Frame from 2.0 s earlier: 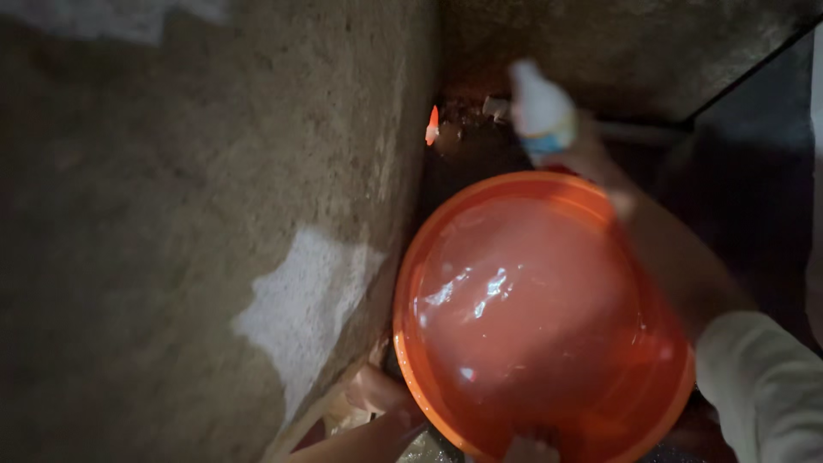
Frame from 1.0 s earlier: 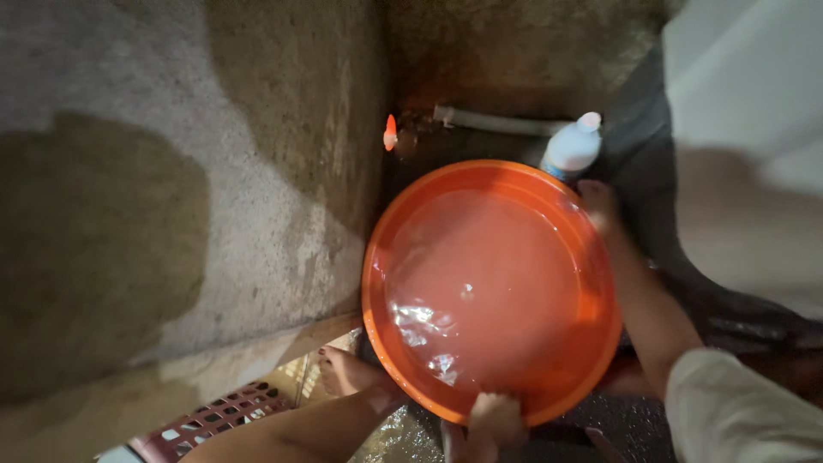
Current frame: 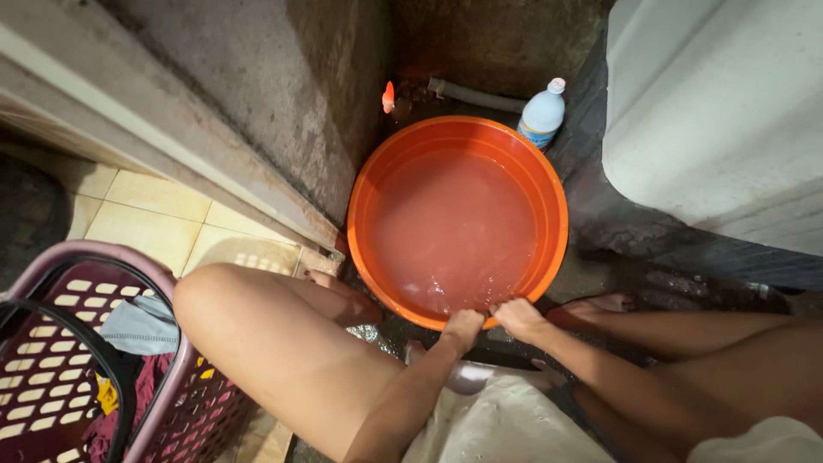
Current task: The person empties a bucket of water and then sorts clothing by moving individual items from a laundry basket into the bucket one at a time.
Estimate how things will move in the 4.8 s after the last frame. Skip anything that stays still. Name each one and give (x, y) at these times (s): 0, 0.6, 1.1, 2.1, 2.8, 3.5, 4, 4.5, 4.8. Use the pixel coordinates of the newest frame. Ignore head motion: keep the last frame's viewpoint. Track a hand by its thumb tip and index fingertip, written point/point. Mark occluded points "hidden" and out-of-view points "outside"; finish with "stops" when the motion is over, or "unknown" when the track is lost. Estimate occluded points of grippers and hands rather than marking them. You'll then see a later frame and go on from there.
orange plastic basin: (458, 223) (460, 213) (464, 189) (461, 173) (465, 171) (466, 168) (465, 165) (464, 163) (461, 171)
left hand: (471, 330)/(478, 326) (466, 316)/(474, 312) (482, 281)/(489, 279) (492, 254)/(498, 241) (507, 239)/(507, 229) (508, 230)/(496, 213) (507, 224)/(496, 208) (509, 225)/(497, 205) (504, 220)/(495, 200)
right hand: (505, 319)/(499, 311) (514, 304)/(503, 295) (536, 273)/(516, 258) (527, 234)/(518, 226) (526, 220)/(525, 216) (535, 203)/(529, 205) (538, 201)/(527, 199) (535, 197)/(530, 194) (532, 191)/(529, 189)

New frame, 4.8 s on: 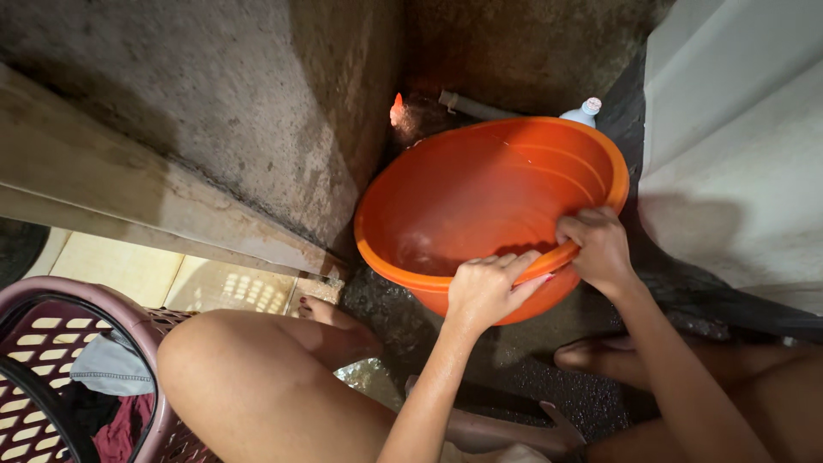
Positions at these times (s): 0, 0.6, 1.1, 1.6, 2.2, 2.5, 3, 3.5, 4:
orange plastic basin: (491, 215) (501, 230) (504, 234) (503, 232) (507, 216) (500, 214) (496, 212) stops
left hand: (543, 278)/(531, 252) (529, 291)/(520, 262) (538, 287)/(519, 264) (542, 269)/(519, 243) (533, 263)/(462, 237) (527, 257)/(466, 226) stops
right hand: (567, 239)/(566, 239) (568, 255)/(564, 256) (561, 255)/(564, 256) (569, 237)/(567, 233) (581, 185)/(577, 186) (573, 167)/(570, 170) (569, 156)/(569, 159) stops

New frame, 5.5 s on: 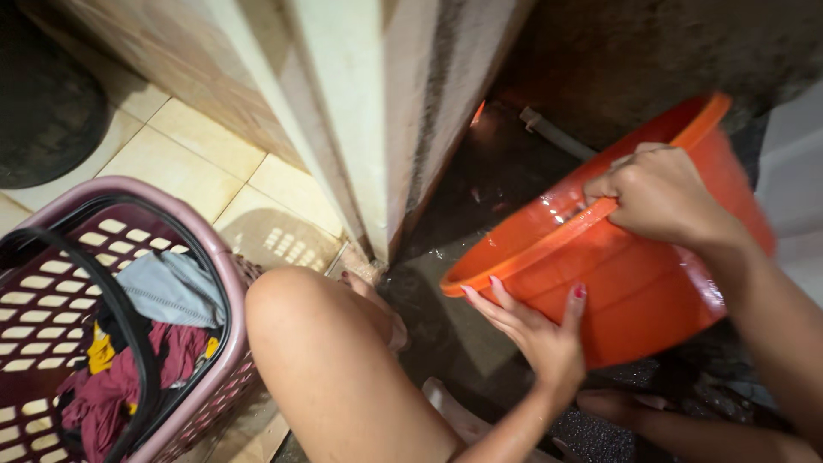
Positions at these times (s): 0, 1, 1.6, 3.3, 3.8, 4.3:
orange plastic basin: (611, 251) (628, 222) (566, 259) (534, 252) (541, 245) (547, 240)
left hand: (580, 291)/(487, 280) (613, 316)/(496, 250) (560, 354)/(538, 313) (530, 375)/(510, 322) (536, 371)/(508, 318) (538, 369)/(516, 316)
right hand: (613, 208)/(592, 203) (673, 241)/(650, 233) (620, 362)/(613, 338) unknown

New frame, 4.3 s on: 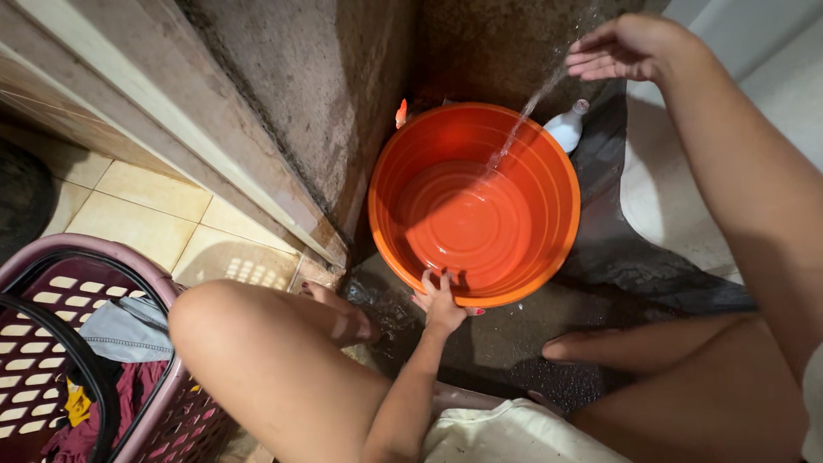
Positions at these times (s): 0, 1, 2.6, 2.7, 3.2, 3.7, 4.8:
purple laundry basket: (84, 354) (84, 354) (84, 354) (84, 354) outside outside (22, 375)
light blue garment: (129, 331) (129, 331) (129, 331) (129, 331) (129, 331) (129, 331) (163, 287)
left hand: (477, 313)/(450, 272) (455, 302)/(418, 258) outside (72, 354)/(39, 356) (189, 332)/(180, 329) (233, 359)/(216, 352) (176, 355)/(203, 321)
right hand: (590, 35)/(576, 49) (569, 37)/(560, 45) (466, 195)/(479, 182) (372, 252)/(369, 236) (176, 315)/(137, 328) (227, 340)/(196, 347) (159, 343)/(123, 346)

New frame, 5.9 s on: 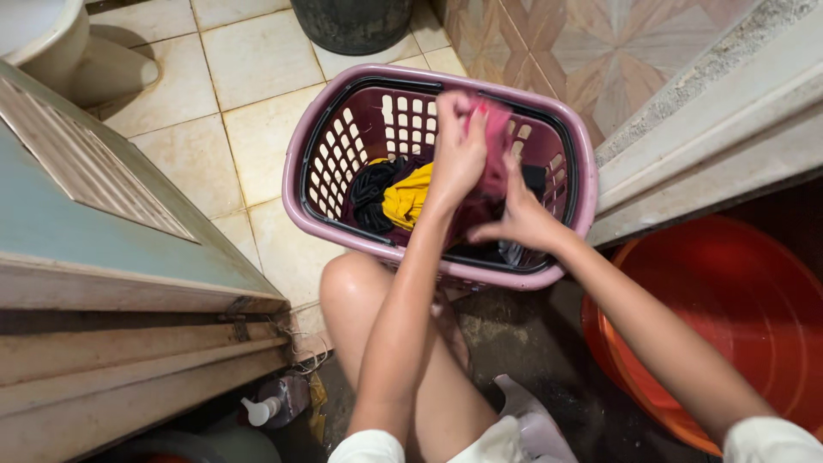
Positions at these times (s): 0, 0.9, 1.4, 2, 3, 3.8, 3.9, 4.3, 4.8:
pink garment: (484, 154) (659, 240) (760, 344) (633, 282) stops
black garment: (530, 186) (530, 186) (530, 186) (511, 195) (491, 128) (642, 269) (713, 309) (683, 322) (683, 322)
yellow garment: (408, 197) (408, 197) (408, 197) (408, 197) (408, 197) (408, 197) (408, 197) (408, 197) (458, 203)
left hand: (483, 112)/(470, 107) (583, 210)/(625, 212) (630, 219)/(640, 219) (410, 92)/(452, 90) (449, 113)/(487, 110) (501, 138)/(479, 137) (491, 124)/(479, 127) (479, 113)/(472, 118) (462, 112)/(457, 110)
right hand: (473, 226)/(511, 144) (736, 274)/(752, 236) (808, 353)/(790, 339) (471, 212)/(465, 190) (537, 99)/(533, 86) (727, 286)/(710, 284) (805, 340)/(786, 320) (668, 270)/(667, 260) (463, 228)/(468, 216)

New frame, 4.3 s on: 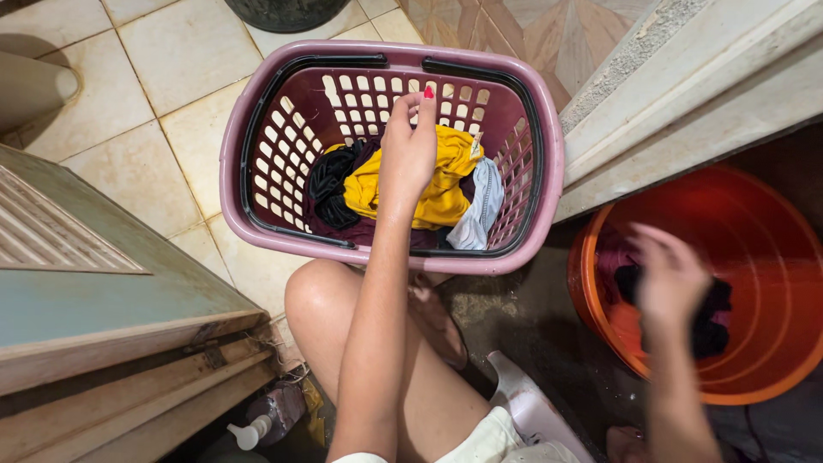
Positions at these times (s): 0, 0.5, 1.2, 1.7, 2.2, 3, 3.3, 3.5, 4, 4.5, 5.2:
dark maroon garment: (364, 229) (364, 229) (364, 229) (393, 154) (386, 133) (392, 118) (495, 122) (643, 142) (782, 290) (673, 305) (691, 316)
yellow garment: (418, 183) (428, 185) (407, 203) (390, 211) (363, 223) (363, 223) (363, 223) (363, 223) (363, 223) (418, 227) (428, 177)
left hand: (429, 96)/(424, 99) (411, 96)/(406, 93) (355, 144)/(326, 121) (357, 135)/(340, 116) (421, 195)/(356, 111) (371, 106)/(388, 76) (445, 129)/(477, 102) (478, 187)/(488, 116) (475, 139)/(465, 128) (437, 251)/(422, 208) (419, 130)/(417, 141)
right hand: (645, 235)/(643, 224) (437, 211)/(440, 197) (395, 210)/(410, 165) (428, 175)/(414, 133) (451, 65)/(449, 78) (448, 222)/(486, 106) (457, 214)/(507, 138) (554, 219)/(618, 161) (754, 294)/outside (667, 299)/(679, 286) (448, 229)/(479, 147)

